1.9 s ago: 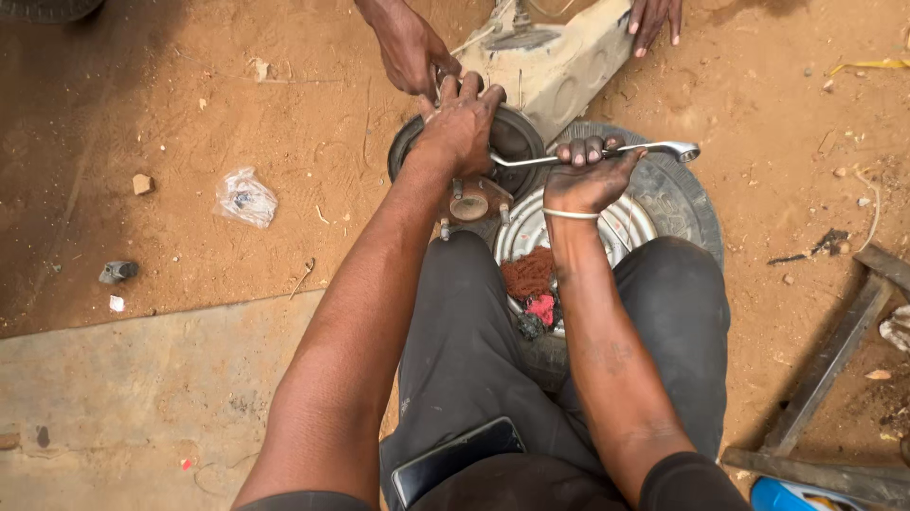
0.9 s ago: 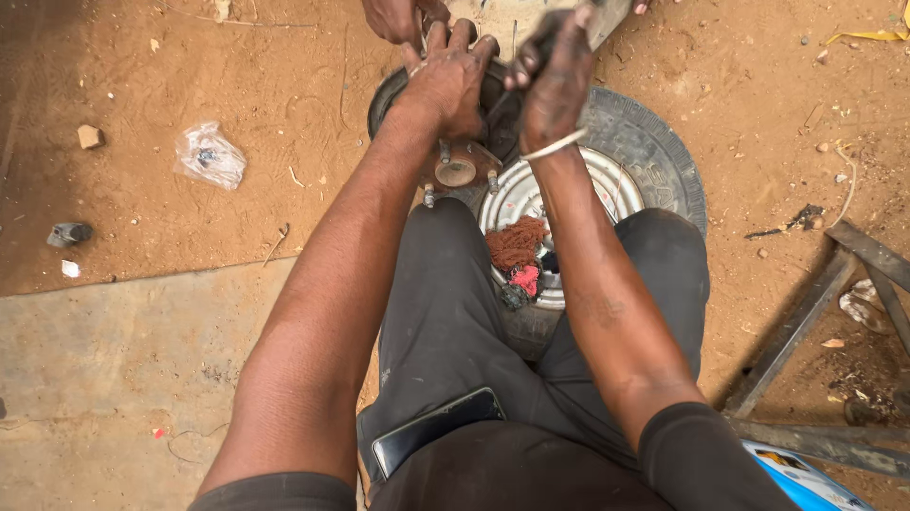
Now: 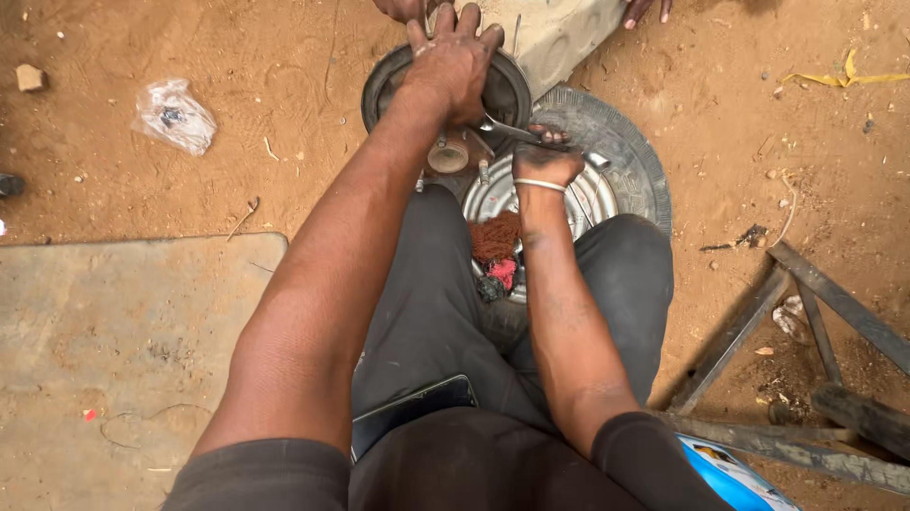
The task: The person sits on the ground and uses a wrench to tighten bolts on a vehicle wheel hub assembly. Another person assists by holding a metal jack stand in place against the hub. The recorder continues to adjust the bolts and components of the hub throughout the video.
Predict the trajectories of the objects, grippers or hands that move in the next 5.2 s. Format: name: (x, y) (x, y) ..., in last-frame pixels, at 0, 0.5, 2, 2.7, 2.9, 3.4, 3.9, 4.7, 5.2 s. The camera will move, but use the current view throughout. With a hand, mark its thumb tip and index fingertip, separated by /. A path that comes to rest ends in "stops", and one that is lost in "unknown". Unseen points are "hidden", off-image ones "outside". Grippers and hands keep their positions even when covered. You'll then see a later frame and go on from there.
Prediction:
silver offset ring wrench: (543, 142) (590, 137) (507, 149) (505, 154) (504, 150) (512, 161) (507, 158) (508, 160) (510, 167)
wheel hub and brake plate assembly on beige suspension arm: (446, 108) (445, 137) (394, 172) (372, 186) (374, 183) (393, 184) (414, 172) (435, 167) (435, 167)
left hand: (473, 141)/(498, 63) (464, 144)/(492, 65) (391, 239)/(368, 217) (399, 241)/(369, 221) (396, 241)/(369, 221) (403, 239)/(376, 216) (414, 237)/(383, 211) (415, 236)/(390, 211) (411, 235)/(397, 211)
right hand: (593, 155)/(574, 150) (639, 120)/(595, 112) (477, 141)/(489, 157) (471, 146)/(484, 163) (476, 144)/(484, 156) (474, 148)/(488, 163) (475, 148)/(489, 156) (463, 152)/(477, 159) (469, 158)/(483, 162)

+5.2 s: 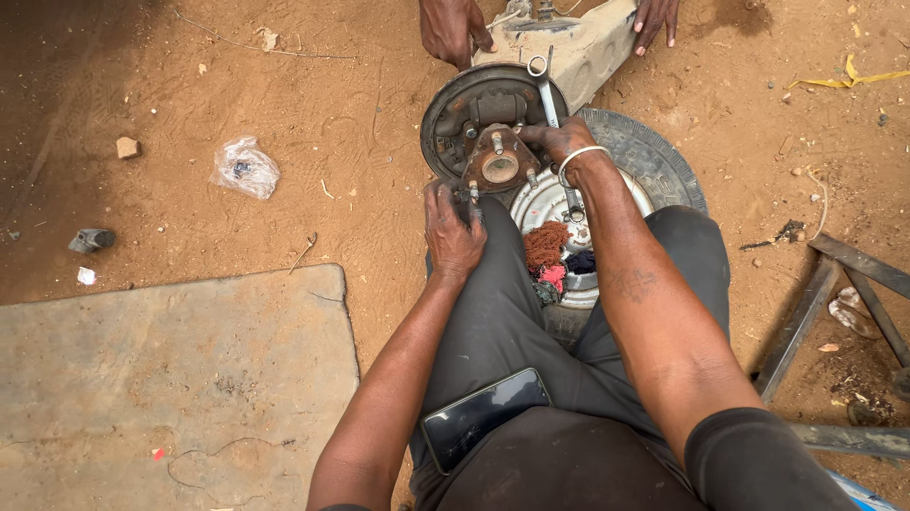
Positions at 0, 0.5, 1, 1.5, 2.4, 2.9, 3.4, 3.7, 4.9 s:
silver offset ring wrench: (559, 142) (603, 182) (334, 114) (435, 83) (428, 171) (451, 169) (399, 123) (430, 187) (408, 178)
wheel hub and brake plate assembly on beige suspension arm: (495, 136) (500, 123) (491, 116) (500, 133) (491, 114) (495, 129) (502, 139) (500, 140) (490, 145)
left hand: (471, 205)/(458, 181) (485, 199)/(473, 179) (407, 127)/(410, 122) (456, 103)/(453, 96) (431, 174)/(427, 173) (468, 145)/(462, 148) (461, 134)/(456, 137) (467, 149)/(459, 142) (462, 163)/(460, 147)
right hand: (521, 135)/(532, 140) (586, 155)/(595, 158) (524, 21)/(522, 5) (509, 45)/(514, 44) (512, 46)/(515, 57) (502, 48)/(509, 61) (501, 53)/(508, 59) (505, 58)/(511, 63) (495, 84)/(503, 86)

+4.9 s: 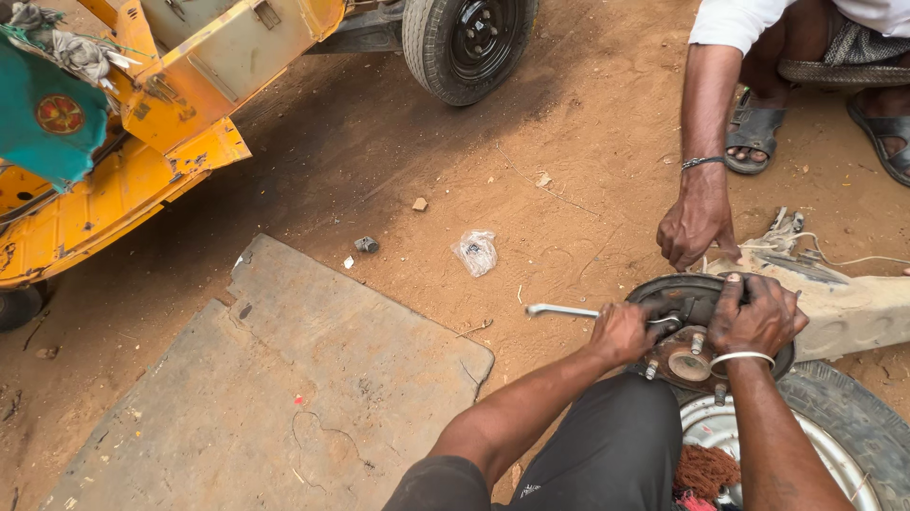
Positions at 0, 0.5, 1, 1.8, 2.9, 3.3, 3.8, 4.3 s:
silver offset ring wrench: (600, 314) (629, 266) (593, 303) (788, 443) (784, 438) (783, 426) (786, 429) (818, 453)
wheel hub and brake plate assembly on beige suspension arm: (697, 329) (705, 337) (699, 305) (688, 306) (679, 313) (679, 309) (687, 311) (701, 332)
left hand: (659, 329)/(664, 315) (667, 325)/(659, 325) (656, 284)/(648, 288) (645, 283)/(651, 288) (639, 296)/(642, 302) (642, 290)/(631, 283) (651, 296)/(637, 287) (666, 315)/(651, 316)
right hand: (733, 282)/(740, 287) (741, 285)/(751, 291) (756, 255)/(760, 240) (793, 426)/(767, 412) (783, 426)/(761, 413) (781, 415)/(756, 403) (783, 416)/(770, 403) (806, 441)/(797, 420)

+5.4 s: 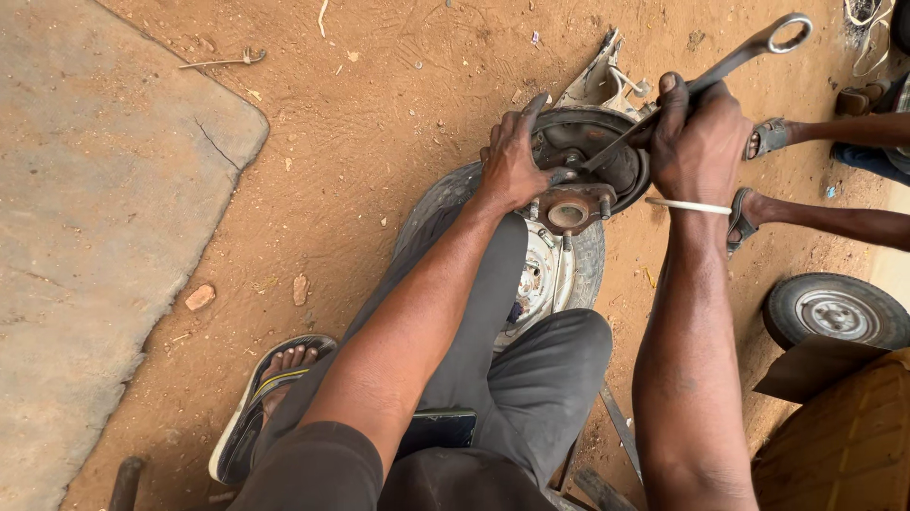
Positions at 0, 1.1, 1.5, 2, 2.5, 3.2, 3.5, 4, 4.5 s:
silver offset ring wrench: (680, 97) (591, 64) (530, 95) (679, 85) (705, 112) (699, 96) (526, 103) (490, 121) (541, 68)
wheel hub and brake plate assembly on beige suspension arm: (580, 170) (598, 169) (594, 162) (589, 170) (589, 175) (587, 172) (585, 175) (585, 169) (589, 159)
left hand: (566, 176)/(543, 94) (577, 169)/(554, 111) (579, 172)/(558, 120) (566, 172)/(542, 112) (580, 174)/(550, 102) (576, 167)/(544, 103) (572, 172)/(547, 115) stops
right hand: (679, 73)/(677, 109) (596, 47)/(568, 69) (542, 29)/(544, 81) (699, 50)/(642, 69) (788, 73)/(709, 88) (755, 49)/(678, 72) (524, 67)/(520, 100) (476, 57)/(485, 83) (554, 37)/(537, 74)

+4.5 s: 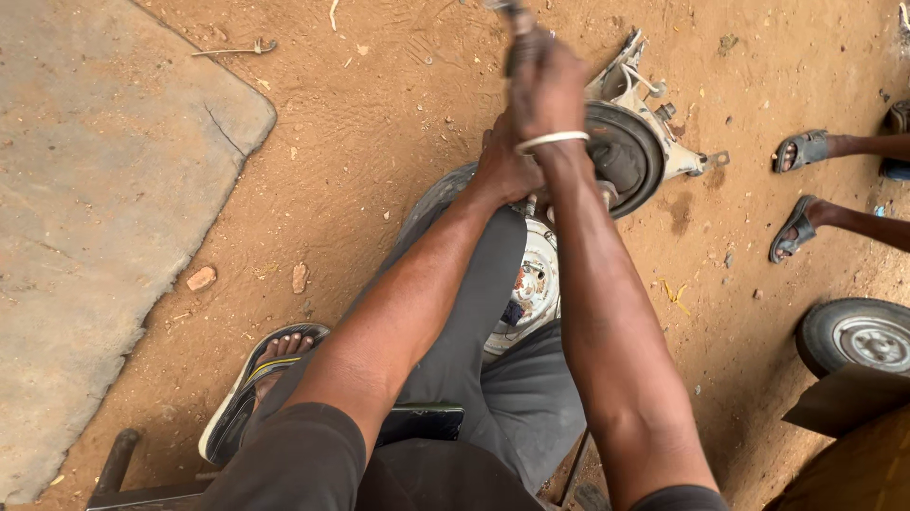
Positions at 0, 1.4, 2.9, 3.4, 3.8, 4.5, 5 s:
silver offset ring wrench: (537, 71) (658, 87) (461, 108) (781, 368) (666, 335) (685, 352) (682, 352)
wheel hub and brake plate assembly on beige suspension arm: (586, 163) (572, 163) (553, 154) (613, 184) (622, 190) (612, 172) (617, 183)
left hand: (567, 172)/(545, 124) (557, 183)/(533, 116) (543, 146)/(528, 104) (596, 169)/(583, 157) (617, 177)/(605, 171) (605, 153)/(596, 147) (616, 164)/(607, 158)
right hand: (550, 41)/(534, 77) (687, 87)/(622, 97) (426, 63)/(442, 92) (841, 394)/(789, 349) (711, 336)/(673, 322) (732, 351)/(694, 331) (727, 349)/(692, 330)

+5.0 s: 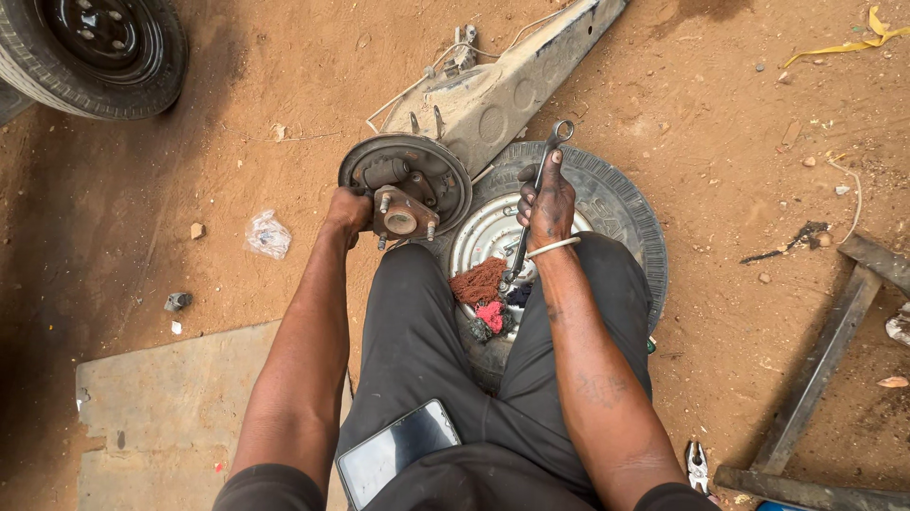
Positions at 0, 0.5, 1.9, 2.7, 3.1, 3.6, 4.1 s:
silver offset ring wrench: (537, 202) (533, 207) (533, 187) (572, 265) (575, 263) (597, 246) (506, 207)
wheel hub and brake plate assembly on beige suspension arm: (405, 190) (402, 193) (407, 153) (421, 166) (412, 168) (413, 159) (415, 174)
small steel bolt: hidden hidden (361, 161) (364, 182) (353, 185) (416, 219) (416, 246)
left hand: (372, 200)/(375, 199) (367, 208)/(370, 208) (377, 168)/(380, 176) (395, 178)/(393, 182) (383, 179)/(385, 187) (441, 233)/(441, 231) (375, 214)/(363, 212)
right hand: (559, 151)/(526, 179) (556, 159)/(522, 187) (561, 143)/(532, 162) (613, 229)/(581, 241) (619, 225)/(585, 240) (644, 212)/(608, 232) (535, 177)/(514, 180)

